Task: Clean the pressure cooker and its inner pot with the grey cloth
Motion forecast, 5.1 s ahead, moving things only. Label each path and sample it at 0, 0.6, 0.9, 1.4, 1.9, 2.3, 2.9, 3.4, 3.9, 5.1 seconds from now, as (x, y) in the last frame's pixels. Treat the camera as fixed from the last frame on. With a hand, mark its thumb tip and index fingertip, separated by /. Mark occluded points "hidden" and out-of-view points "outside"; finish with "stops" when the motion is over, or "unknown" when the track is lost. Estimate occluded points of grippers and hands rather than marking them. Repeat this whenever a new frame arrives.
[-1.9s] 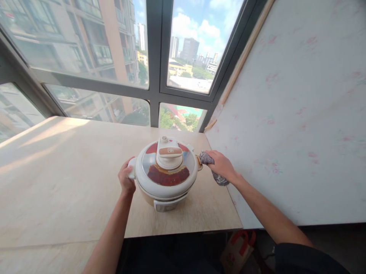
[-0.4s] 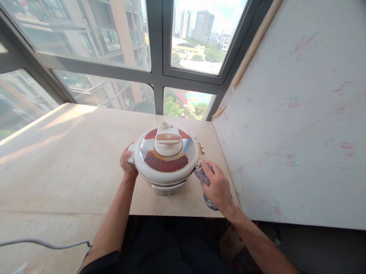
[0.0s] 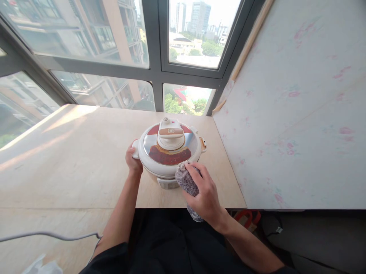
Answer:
grey cloth: (189, 186) (140, 178) (134, 175) (109, 161) (134, 135) (149, 117) (134, 147) (149, 125) (166, 113) (131, 153)
white and gold pressure cooker: (170, 153) (146, 151) (146, 151) (146, 151) (165, 153) (171, 154) stops
left hand: (133, 147)/(138, 141) (125, 154)/(134, 151) (132, 180)/(114, 160) (117, 159)/(89, 151) (137, 134)/(130, 123) (150, 122)/(146, 107) (136, 152)/(125, 134) (152, 132)/(151, 112) (164, 115)/(167, 100) (138, 151)/(129, 145)
right hand: (187, 185)/(183, 163) (141, 170)/(142, 146) (127, 167)/(135, 144) (175, 163)/(171, 146) unknown

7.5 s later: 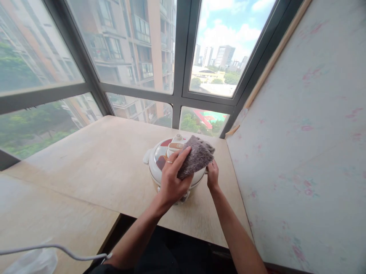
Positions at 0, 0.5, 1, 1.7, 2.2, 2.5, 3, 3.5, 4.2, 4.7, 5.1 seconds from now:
grey cloth: (193, 160) (124, 170) (134, 177) (152, 201) (208, 222) (220, 223) (226, 217) (243, 205) (236, 199) (236, 208) (236, 208)
left hand: (190, 169)/(190, 148) (131, 165)/(115, 159) (140, 171)/(128, 166) (152, 204)/(143, 185) (206, 214)/(201, 196) (215, 211)/(215, 205) (237, 226)/(227, 212) (248, 218)/(246, 212) (205, 229)/(207, 224) (140, 162)/(141, 160) (143, 152)/(145, 151)
right hand: (207, 160)/(205, 155) (210, 154)/(210, 150) (175, 153)/(173, 139) (198, 172)/(197, 162) (220, 217)/(212, 202) (223, 209)/(220, 201) (233, 211)/(234, 203) (237, 210)/(237, 198) (231, 202)/(235, 193) (221, 175)/(217, 177) (209, 159)/(207, 160)

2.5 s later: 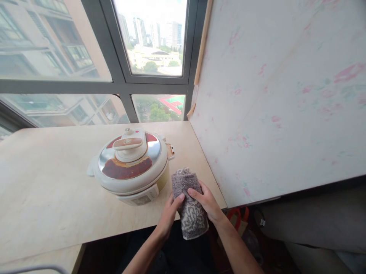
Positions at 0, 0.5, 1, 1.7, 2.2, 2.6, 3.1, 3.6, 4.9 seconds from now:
grey cloth: (189, 202) (196, 193) (210, 175) (204, 173) (201, 182) stops
white and gold pressure cooker: (132, 167) (132, 167) (132, 167) (132, 167) (132, 167) (133, 169) (140, 167) (176, 160) (185, 161)
left hand: (182, 194)/(185, 187) (205, 196)/(198, 187) (215, 184)/(214, 180) (178, 214)/(182, 207) (76, 181)/(80, 178) (80, 166)/(85, 164) (92, 164)/(94, 158) (141, 155)/(141, 152) (140, 193)/(145, 195)
right hand: (188, 189)/(187, 182) (201, 185)/(202, 177) (206, 181)/(205, 171) (201, 176)/(204, 167) (182, 158)/(180, 160) (168, 147)/(168, 147) (171, 149)/(173, 145) (202, 144)/(204, 142) (144, 195)/(146, 202)

